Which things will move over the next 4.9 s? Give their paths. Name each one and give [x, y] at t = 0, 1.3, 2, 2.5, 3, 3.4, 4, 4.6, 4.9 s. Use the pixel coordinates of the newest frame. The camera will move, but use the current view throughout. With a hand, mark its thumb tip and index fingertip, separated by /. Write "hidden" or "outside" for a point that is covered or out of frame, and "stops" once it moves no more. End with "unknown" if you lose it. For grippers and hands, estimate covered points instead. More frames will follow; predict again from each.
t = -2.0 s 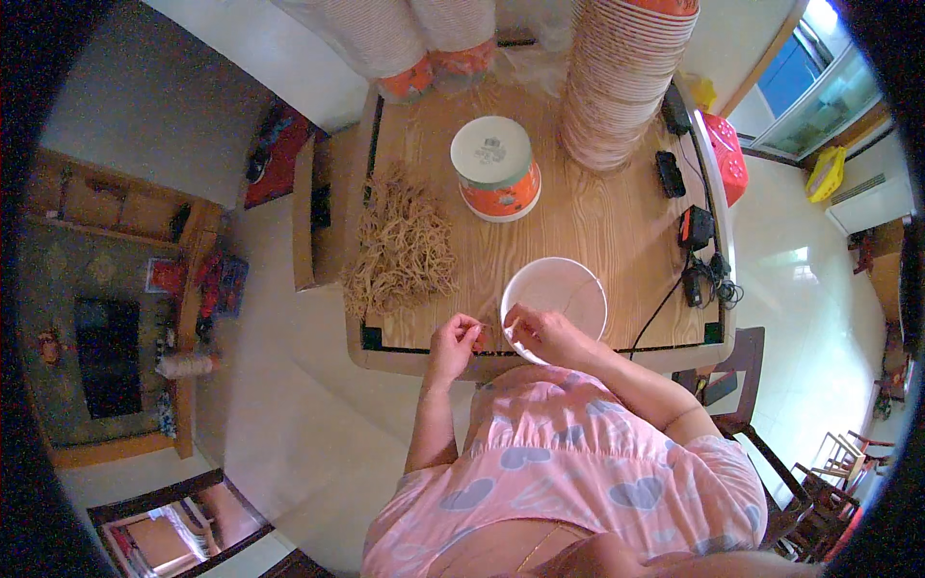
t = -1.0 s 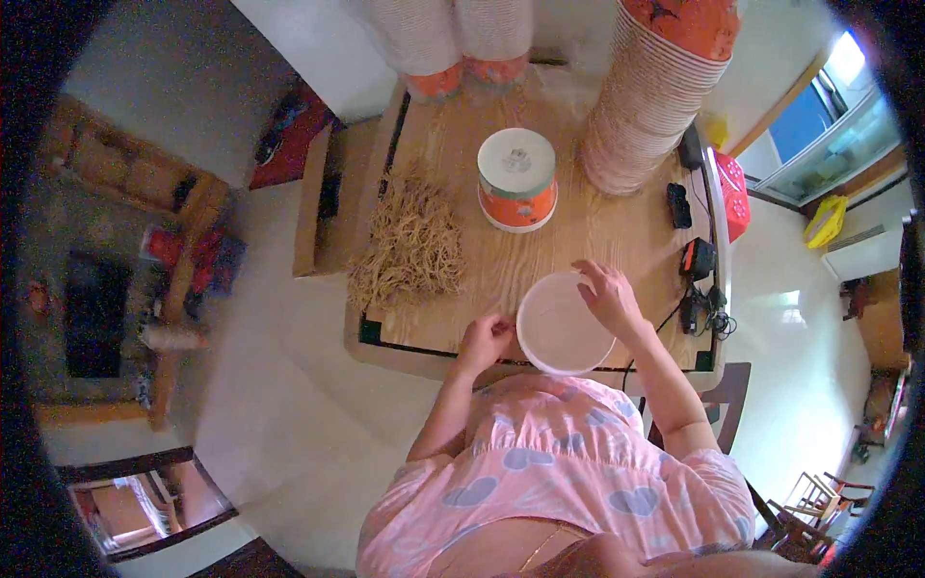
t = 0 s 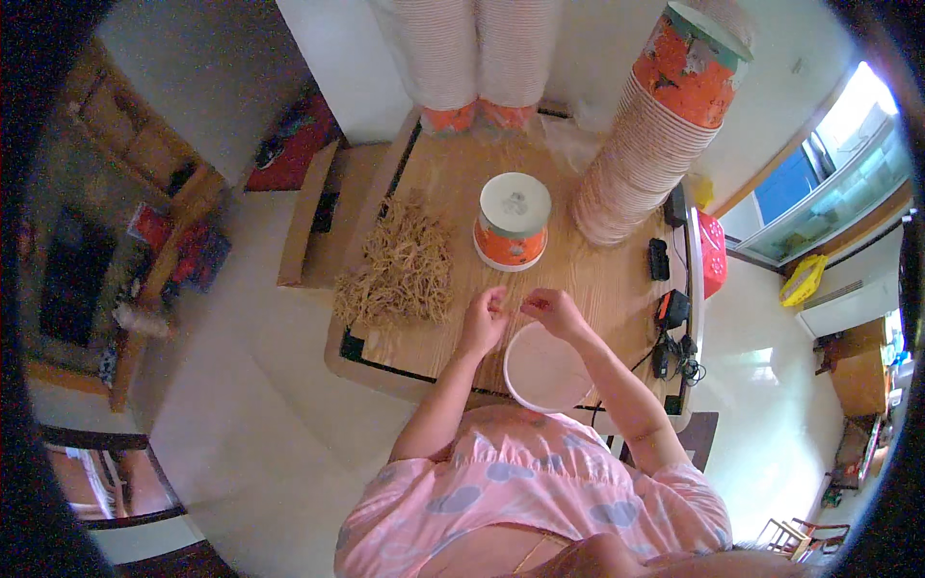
piece of tan twine: [515, 308] [532, 307] [529, 308] [529, 307] [532, 307] [530, 306] [530, 332] [529, 328] [504, 327]
left hand: [507, 302]/[503, 290] [524, 315]/[521, 313] [522, 314]/[519, 314] [524, 316]/[520, 315] [523, 315]/[519, 314] [524, 316]/[520, 315] [535, 353]/[534, 347] [523, 322]/[528, 339] [492, 323]/[490, 326]
right hand: [524, 312]/[526, 309] [544, 300]/[543, 299] [540, 308]/[541, 304] [542, 298]/[548, 305] [549, 302]/[549, 303] [547, 299]/[551, 304] [535, 315]/[541, 313] [531, 328]/[534, 323] [527, 328]/[530, 325]

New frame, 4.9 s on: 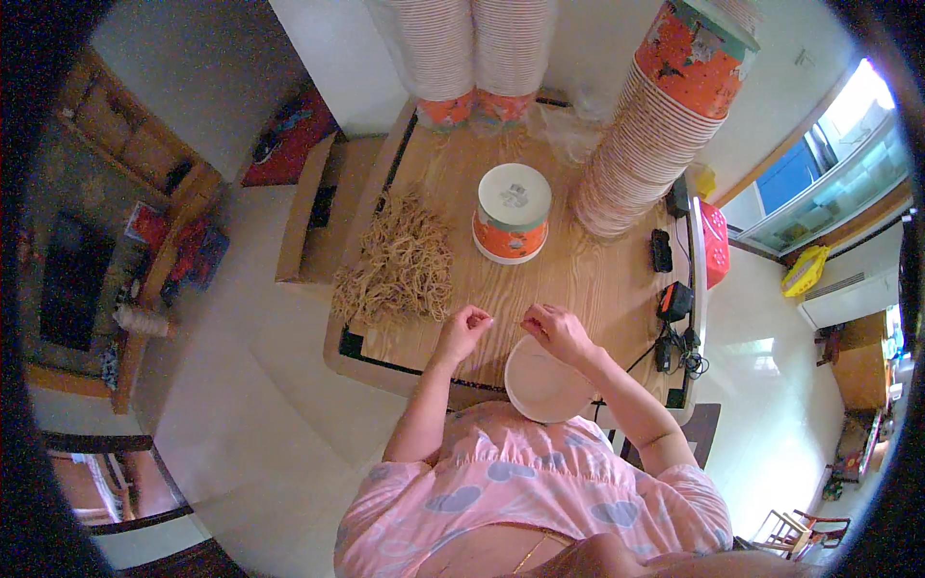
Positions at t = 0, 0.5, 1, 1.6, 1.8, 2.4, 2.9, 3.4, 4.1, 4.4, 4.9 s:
piece of tan twine: [507, 322] [536, 331] [540, 328] [534, 328] [537, 326] [522, 326] [516, 322] [515, 323] [514, 326] [518, 325] [521, 324]
left hand: [495, 317]/[492, 321] [545, 362]/[543, 355] [540, 333]/[536, 332] [532, 346]/[532, 345] [533, 331]/[541, 335] [513, 329]/[513, 331] [510, 335]/[507, 332] [505, 339]/[505, 333] [501, 339]/[505, 335] [510, 336]/[517, 327] [519, 330]/[519, 327]
right hand: [530, 324]/[534, 320] [539, 317]/[545, 314] [543, 315]/[549, 312] [544, 312]/[550, 311] [543, 311]/[549, 310] [533, 316]/[538, 313] [520, 316]/[525, 313] stops

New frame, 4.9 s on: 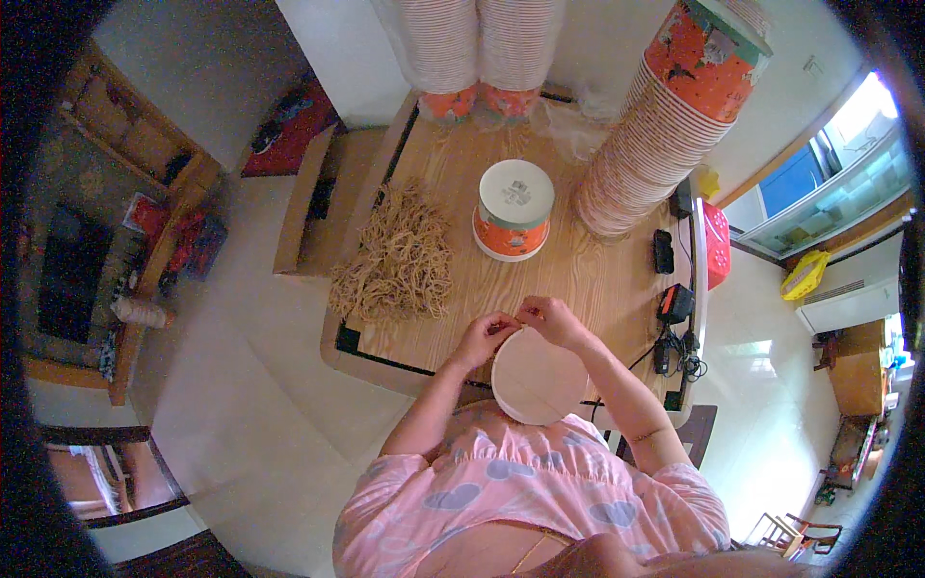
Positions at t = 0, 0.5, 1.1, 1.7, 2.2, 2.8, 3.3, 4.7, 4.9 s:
piece of tan twine: [517, 324] [518, 321] [514, 324] [518, 345] stops
left hand: [515, 330]/[515, 327] [512, 322]/[514, 323] [502, 314]/[508, 319] [500, 314]/[505, 318] [501, 314]/[507, 316] [504, 321]/[509, 318] [511, 322]/[511, 319] [508, 322]/[509, 320] [496, 313]/[497, 313]

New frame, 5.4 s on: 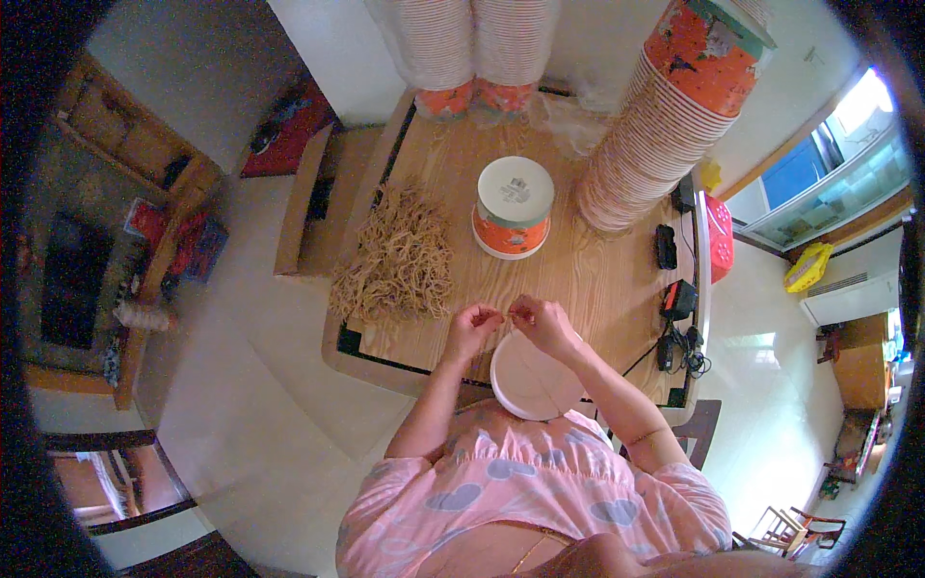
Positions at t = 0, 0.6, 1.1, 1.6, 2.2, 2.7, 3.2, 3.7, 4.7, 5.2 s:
piece of tan twine: [519, 344] [519, 345] [520, 347] [518, 319] [515, 318] [517, 317] [514, 331] [534, 308] stops
left hand: [498, 316]/[498, 314] [503, 319]/[503, 318] [510, 328]/[506, 324] [506, 315]/[505, 315] [504, 316]/[502, 315] [505, 314]/[503, 314] [509, 302]/[511, 305] [524, 315]/[528, 312] [523, 304]/[526, 307] [516, 319]/[523, 322]
right hand: [515, 318]/[516, 312] [515, 318]/[518, 312] [517, 315]/[519, 314] [520, 314]/[523, 310] [521, 312]/[519, 308] [520, 313]/[519, 310] [506, 346]/[502, 343] [533, 295]/[534, 293] [535, 302]/[537, 302] [540, 300]/[546, 302]

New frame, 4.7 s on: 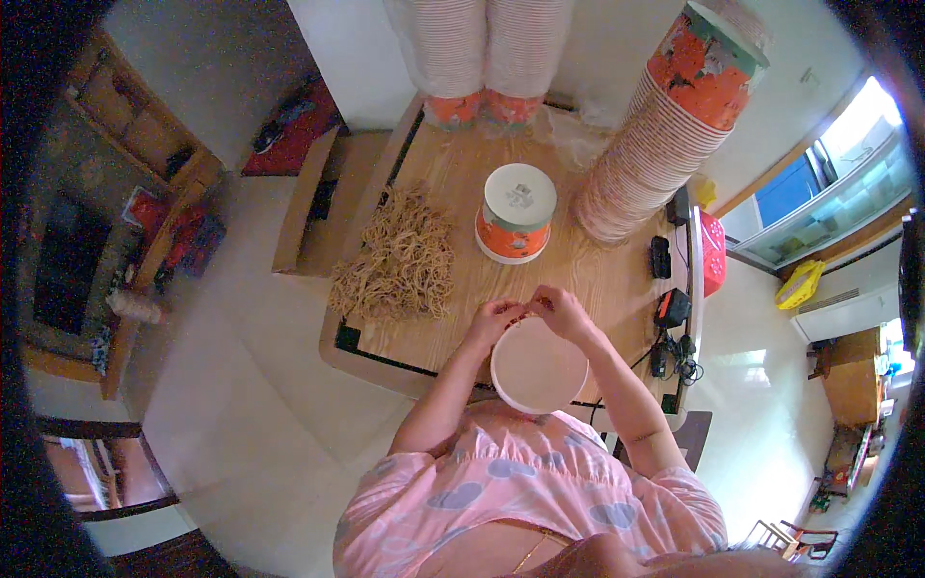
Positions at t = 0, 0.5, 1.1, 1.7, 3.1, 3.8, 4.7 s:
piece of tan twine: [530, 312] [533, 317] [534, 320] [548, 331] [551, 355] stops
left hand: [522, 306]/[525, 310] [515, 321]/[521, 324] [526, 325]/[530, 329] [522, 317]/[525, 321] [532, 327]/[533, 325] [527, 321]/[528, 324] [535, 337]/[529, 332]

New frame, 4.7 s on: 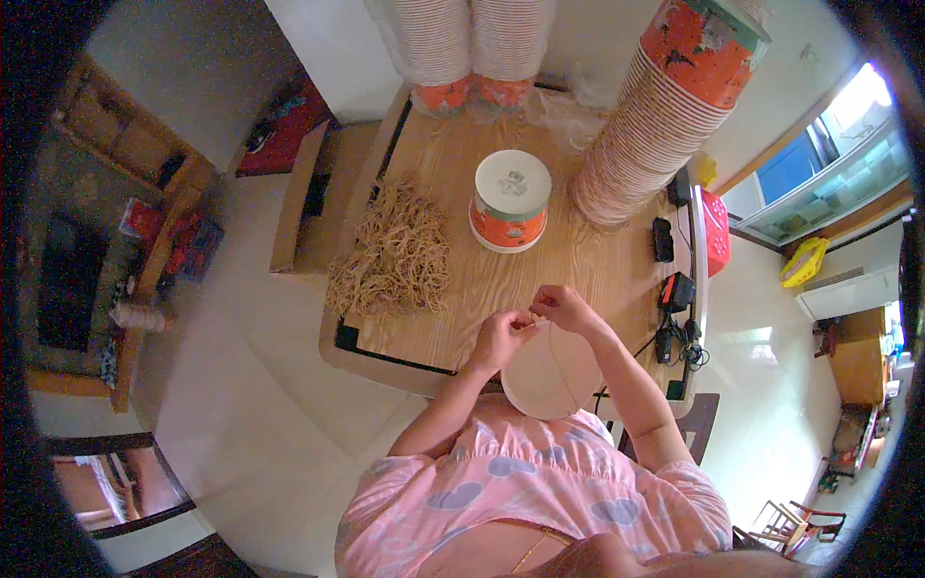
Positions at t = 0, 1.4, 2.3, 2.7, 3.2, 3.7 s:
orange and white paper bucket: [551, 370] [552, 371] [549, 372] [544, 356] [527, 348] [543, 344]
piece of tan twine: [554, 351] [555, 351] [554, 349] [554, 341] [567, 318] hidden
left hand: [535, 329]/[529, 324] [536, 332]/[529, 323] [537, 331]/[529, 324] [526, 317]/[516, 313] [502, 313]/[495, 311] [513, 307]/[504, 303]
right hand: [534, 308]/[540, 309] [534, 300]/[538, 302] [535, 302]/[539, 304] [546, 292]/[547, 295] [559, 304]/[561, 301] [585, 298]/[574, 284]

